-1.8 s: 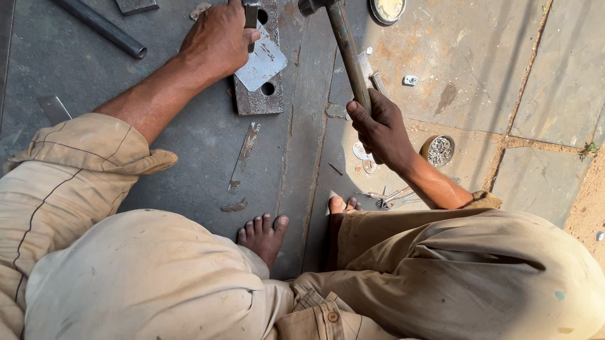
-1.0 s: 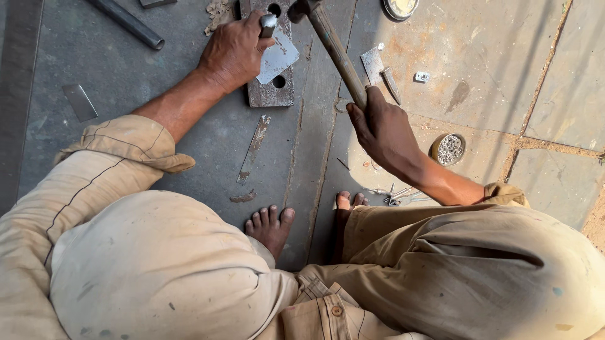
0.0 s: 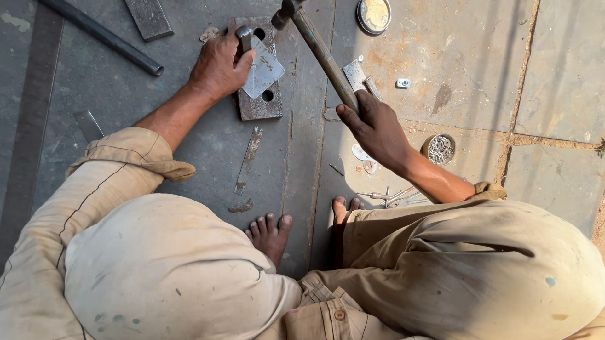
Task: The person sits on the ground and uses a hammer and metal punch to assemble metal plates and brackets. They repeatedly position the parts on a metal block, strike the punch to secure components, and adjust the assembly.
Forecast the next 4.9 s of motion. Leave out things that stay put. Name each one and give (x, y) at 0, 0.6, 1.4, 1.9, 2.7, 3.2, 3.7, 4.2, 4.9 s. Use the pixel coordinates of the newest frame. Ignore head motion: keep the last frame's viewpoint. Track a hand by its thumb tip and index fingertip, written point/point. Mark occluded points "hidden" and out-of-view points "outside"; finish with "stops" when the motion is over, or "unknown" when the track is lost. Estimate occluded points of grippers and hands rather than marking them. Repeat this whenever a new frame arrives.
wooden-handled ball-peen hammer: (324, 59) (312, 65) (331, 85) (364, 78) (345, 81) (382, 70) (320, 78) (331, 82) (347, 85)
silver metal plate assembly: (263, 71) (265, 74) (258, 82) (257, 83) (258, 82) (263, 77) (258, 75) (254, 75) (246, 81)
left hand: (253, 55)/(242, 43) (258, 61)/(246, 51) (290, 228)/(274, 218) (283, 234)/(285, 221) (284, 233)/(284, 220) (283, 231)/(283, 219) (290, 222)/(271, 216) (290, 230)/(282, 217) (286, 235)/(285, 222)
right hand: (339, 106)/(360, 121) (337, 111)/(354, 111) (341, 124)/(355, 129) (355, 101)/(360, 107) (343, 107)/(354, 119) (355, 93)/(361, 95) (337, 114)/(358, 121) (338, 117)/(358, 126) (343, 111)/(354, 123)

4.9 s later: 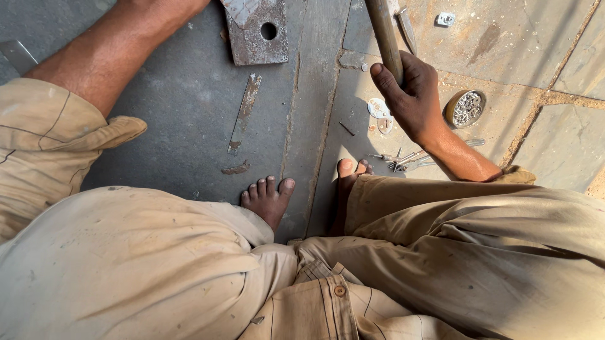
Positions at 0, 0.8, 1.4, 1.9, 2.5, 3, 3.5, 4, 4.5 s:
wooden-handled ball-peen hammer: (383, 28) (406, 23) (490, 22) (381, 21) (474, 9) (362, 0) outside (399, 8) (422, 10)
right hand: (374, 67)/(384, 83) (388, 55)/(394, 72) (462, 46)/(446, 47) (374, 62)/(390, 80) (450, 44)/(440, 43) (356, 46)/(380, 60) (358, 47)/(380, 59) (384, 37)/(395, 49) (404, 41)/(405, 50)

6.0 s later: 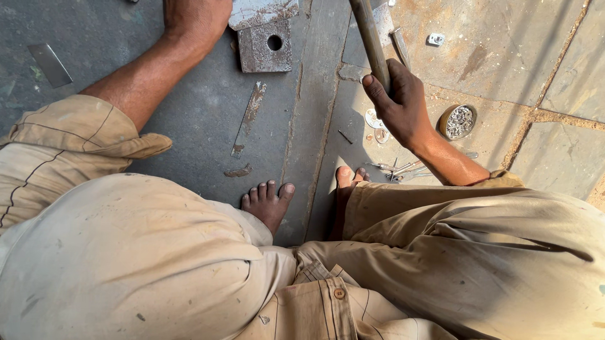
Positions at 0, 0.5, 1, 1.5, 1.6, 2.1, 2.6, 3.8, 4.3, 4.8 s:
wooden-handled ball-peen hammer: (368, 30) (388, 27) (448, 11) (354, 9) (357, 9) (373, 23) (395, 22) (398, 19) (356, 26) (429, 20)
right hand: (363, 79)/(377, 92) (377, 63)/(384, 83) (439, 26)/(427, 40) (355, 52)/(372, 73) (362, 53)/(377, 74) (373, 64)/(384, 83) (386, 57)/(392, 72) (390, 56)/(393, 64) (355, 65)/(378, 80) (413, 41)/(414, 52)

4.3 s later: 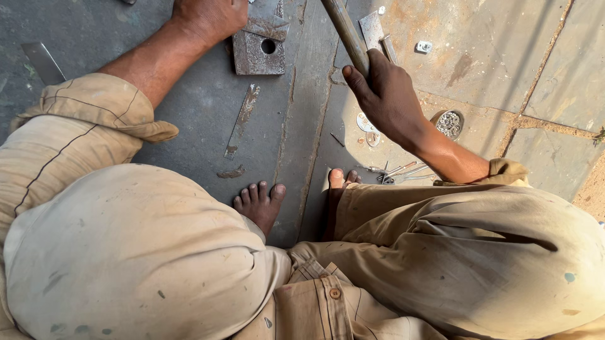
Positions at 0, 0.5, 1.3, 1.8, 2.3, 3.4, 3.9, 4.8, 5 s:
wooden-handled ball-peen hammer: (345, 30) (412, 24) (310, 151) (297, 175) (297, 174) (313, 177) (300, 170) outside (579, 9)
flat dark steel chisel: hidden hidden (139, 7) (152, 19) stops
silver metal plate assembly: (266, 20) (262, 20) (253, 11) (254, 14) (258, 21) (270, 10) stops
short pointed steel punch: (389, 49) (389, 49) (389, 49) (389, 49) (389, 49) (363, 67) (233, 19) outside outside
left hand: (276, 197)/(275, 185) (274, 197)/(276, 187) (281, 191)/(262, 183) (283, 194)/(265, 184) (278, 200)/(276, 186) (280, 56)/(278, 46) (246, 19)/(254, 10) outside outside
right hand: (345, 69)/(368, 84) (399, 46)/(401, 56) (334, 171)/(342, 179) (327, 196)/(334, 201) (324, 196)/(331, 198) (360, 67)/(361, 73) (321, 183)/(323, 168) (425, 24)/(432, 40) (439, 21)/(430, 37)

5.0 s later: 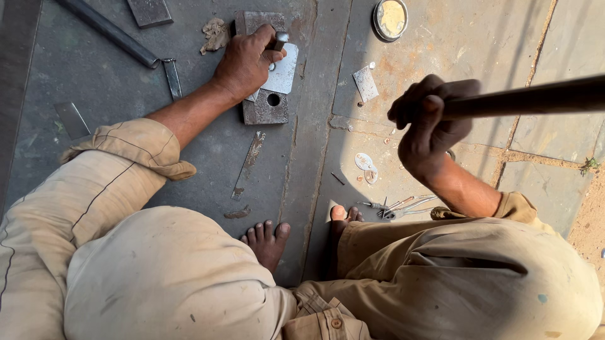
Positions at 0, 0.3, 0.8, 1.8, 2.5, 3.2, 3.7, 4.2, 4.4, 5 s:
wooden-handled ball-peen hammer: (525, 100) (363, 52) (335, 75) (512, 75) (392, 73) (334, 106) (382, 75) (365, 74) (364, 70) (340, 85)
silver metal plate assembly: (278, 71) (278, 71) (278, 71) (278, 71) (278, 71) (278, 71) (270, 73) (279, 63) (270, 64) (245, 93)
short pointed steel punch: (279, 43) (269, 39) (279, 50) (275, 46) (273, 44) (208, 53) (210, 111) stops
left hand: (283, 54)/(272, 49) (278, 44)/(272, 40) (280, 57)/(270, 53) (282, 50)/(275, 46) (278, 43)/(277, 45) (218, 66)/(207, 58) (244, 81)/(253, 77) (258, 102)/(271, 65) (248, 49)/(237, 49) (237, 74)/(232, 83)
right hand: (421, 94)/(415, 102) (370, 103)/(384, 119) (354, 127)/(374, 133) (428, 97)/(424, 97) (378, 95)/(385, 101) (356, 145)/(364, 155) (382, 129)/(379, 141) (373, 126)/(372, 142) (369, 129)/(368, 144) (354, 127)/(369, 141)

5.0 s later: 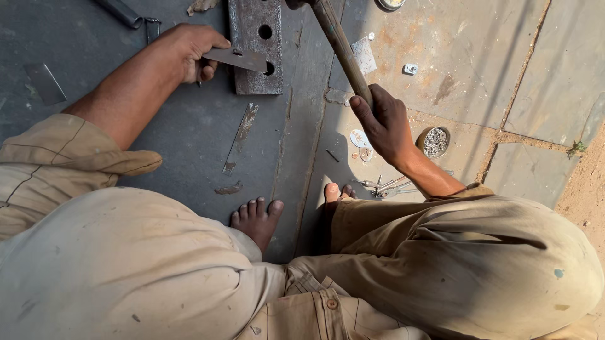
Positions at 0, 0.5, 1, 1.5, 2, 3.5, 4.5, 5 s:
wooden-handled ball-peen hammer: (340, 47) (310, 47) (316, 45) (361, 41) (338, 41) (328, 61) (332, 65) (288, 76)
silver metal plate assembly: (236, 59) (235, 57) (234, 66) (244, 57) (246, 62) (251, 47) (248, 49) (248, 51)
left hand: (228, 40)/(223, 50) (229, 39)/(221, 47) (229, 43)/(224, 53) (227, 47)/(214, 57) (235, 45)/(224, 56) (275, 216)/(271, 203) stops
right hand: (352, 97)/(367, 113) (328, 94)/(349, 98) (333, 92)/(352, 103) (360, 68)/(356, 88) (336, 63)/(346, 82) (333, 102)/(351, 106) (327, 103)/(342, 106) (313, 111)/(331, 111)

